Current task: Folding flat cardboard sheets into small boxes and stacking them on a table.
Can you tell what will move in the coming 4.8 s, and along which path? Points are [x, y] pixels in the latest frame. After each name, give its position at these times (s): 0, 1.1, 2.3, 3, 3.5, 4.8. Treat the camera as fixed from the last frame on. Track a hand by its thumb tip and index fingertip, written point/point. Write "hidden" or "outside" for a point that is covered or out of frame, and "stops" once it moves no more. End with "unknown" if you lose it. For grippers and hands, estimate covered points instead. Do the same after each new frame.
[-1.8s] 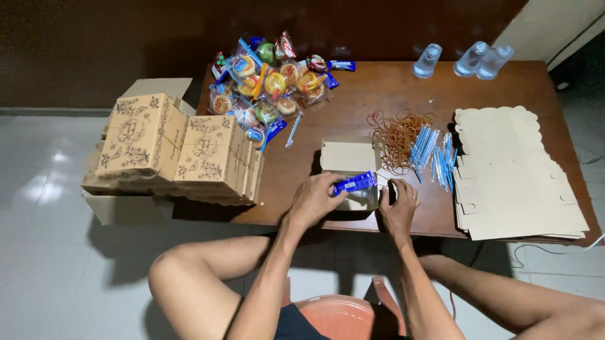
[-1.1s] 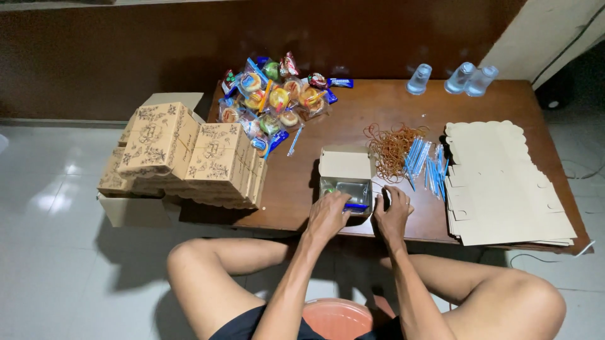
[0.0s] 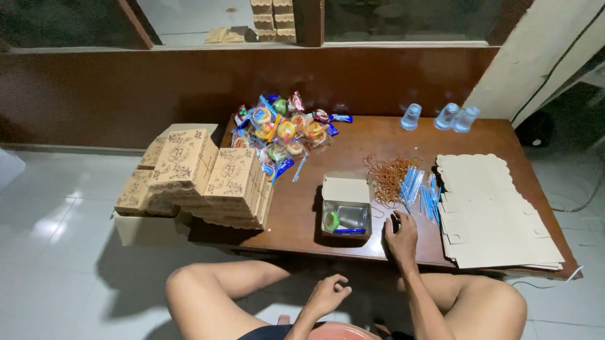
blue wrapped straw: hidden [409, 205] [351, 219] [349, 220] [349, 220] hidden
left hand: [349, 288]/[348, 283] [347, 286]/[344, 278] [346, 288]/[345, 279] [345, 285]/[345, 276] [345, 283]/[345, 274] [332, 217]/[331, 223]
right hand: [389, 220]/[393, 212] [412, 210]/[412, 209] [363, 228]/[365, 225] [382, 207]/[382, 204] [386, 190]/[380, 185] [369, 216]/[371, 232]

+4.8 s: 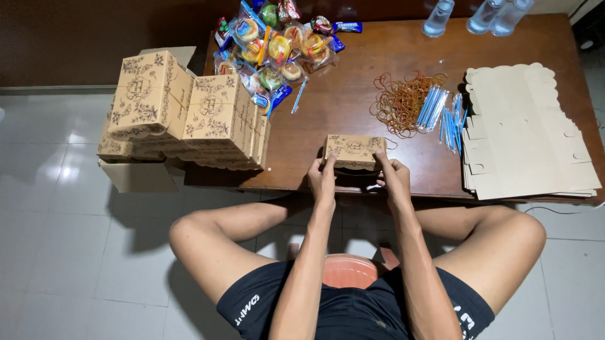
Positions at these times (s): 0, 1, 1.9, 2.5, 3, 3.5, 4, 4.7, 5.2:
floral printed cardboard snack box: [354, 154] [354, 155] [352, 158] [372, 171] [351, 193] [341, 191] [336, 191] stops
left hand: [335, 155]/[333, 162] [336, 161]/[326, 165] [338, 174]/[327, 178] [344, 177]/[321, 160] [355, 195]/[332, 162] [342, 186]/[320, 165] [323, 172]/[316, 165] [327, 176]/[323, 165] [327, 177]/[319, 168]
right hand: [377, 152]/[379, 169] [375, 163]/[380, 171] [357, 157]/[375, 159] [374, 175]/[390, 152] [354, 189]/[354, 167] [405, 132]/[410, 124] [407, 136]/[409, 133] [426, 134]/[429, 134] [410, 131]/[412, 125]

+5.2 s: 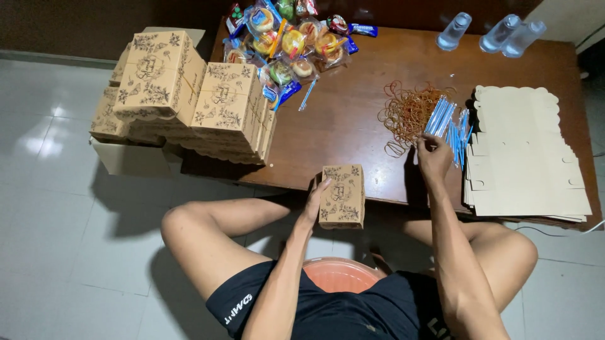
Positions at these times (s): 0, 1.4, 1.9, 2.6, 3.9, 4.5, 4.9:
floral printed cardboard snack box: [341, 196] [342, 197] [340, 198] [338, 196] [347, 209] [358, 232] [356, 232]
rubber band: hidden hidden hidden [463, 127] hidden hidden [372, 199]
left hand: [336, 179]/[326, 169] [343, 180]/[338, 169] [332, 180]/[340, 173] [335, 178]/[330, 169] [339, 185]/[355, 193] [364, 211]/[378, 206] [365, 203]/[369, 202]
right hand: [417, 140]/[420, 135] [404, 143]/[405, 141] [445, 139]/[443, 140] [458, 125]/[462, 128] [370, 191]/[369, 186] [373, 190]/[373, 183] [378, 195]/[379, 179]

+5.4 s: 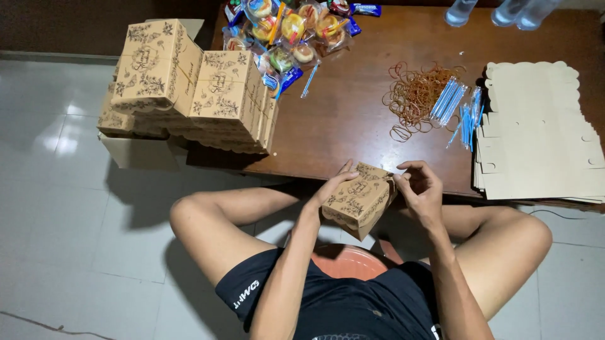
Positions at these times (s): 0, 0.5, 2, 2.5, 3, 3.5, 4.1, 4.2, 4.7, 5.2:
floral printed cardboard snack box: [358, 199] [347, 192] [352, 176] [356, 171] stops
rubber band: [376, 178] [355, 173] [352, 168] [357, 165] stops
left hand: [362, 174]/[354, 158] [348, 173]/[345, 164] [360, 173]/[326, 141] [349, 159]/[336, 144] [345, 170]/[339, 164] [364, 198]/[342, 159] [356, 201]/[349, 165] stops
right hand: [396, 176]/[400, 167] [390, 184]/[389, 176] [363, 188]/[379, 189] [365, 179]/[378, 179] [370, 176]/[380, 176] [376, 178]/[378, 188] [367, 184]/[368, 192] [365, 185]/[367, 194] [367, 186]/[368, 197] [372, 189]/[375, 198]

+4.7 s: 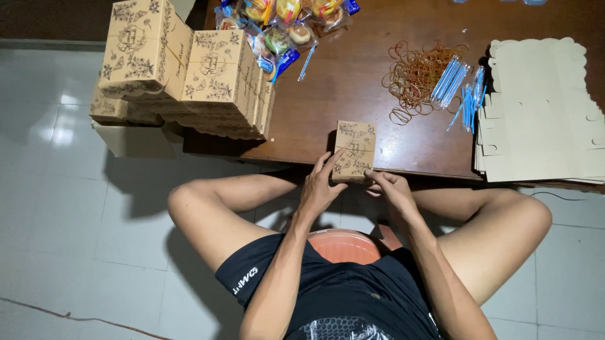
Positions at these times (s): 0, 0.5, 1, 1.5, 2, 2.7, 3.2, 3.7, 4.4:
left hand: [346, 186]/[344, 148] [347, 186]/[343, 147] [346, 184]/[343, 146] [347, 183]/[343, 147] [349, 182]/[343, 146] [346, 167]/[331, 137] [347, 169]/[332, 150] [350, 168]/[332, 142] [346, 167]/[330, 151]
right hand: [363, 169]/[364, 180] [368, 172]/[372, 182] [365, 171]/[372, 176] [364, 166]/[366, 167] [366, 169]/[373, 170] [365, 172]/[376, 164] [363, 167]/[371, 165] stops

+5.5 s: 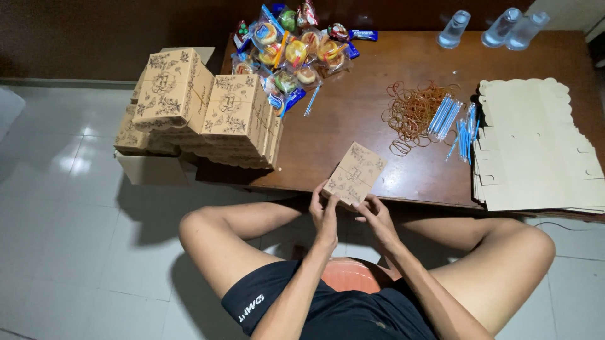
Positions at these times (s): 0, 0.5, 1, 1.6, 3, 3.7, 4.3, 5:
floral printed cardboard snack box: [354, 175] [363, 184] [362, 178] [361, 178] [362, 180] [361, 177] [221, 90] [216, 94]
rubber band: [355, 175] [363, 183] [362, 175] [362, 175] [362, 177] [361, 176] [221, 88] [212, 86]
left hand: [339, 190]/[328, 178] [341, 187]/[333, 176] [345, 186]/[327, 174] [340, 186]/[326, 173] [342, 185]/[326, 172] [338, 191]/[328, 170] [218, 138]/[186, 140] [206, 123]/[186, 139]
right hand: [352, 201]/[357, 194] [389, 183]/[389, 179] [384, 179]/[386, 176] [384, 179]/[386, 177] [382, 179]/[385, 177] [408, 183]/[390, 173] [393, 178]/[376, 178] [381, 180]/[374, 179]

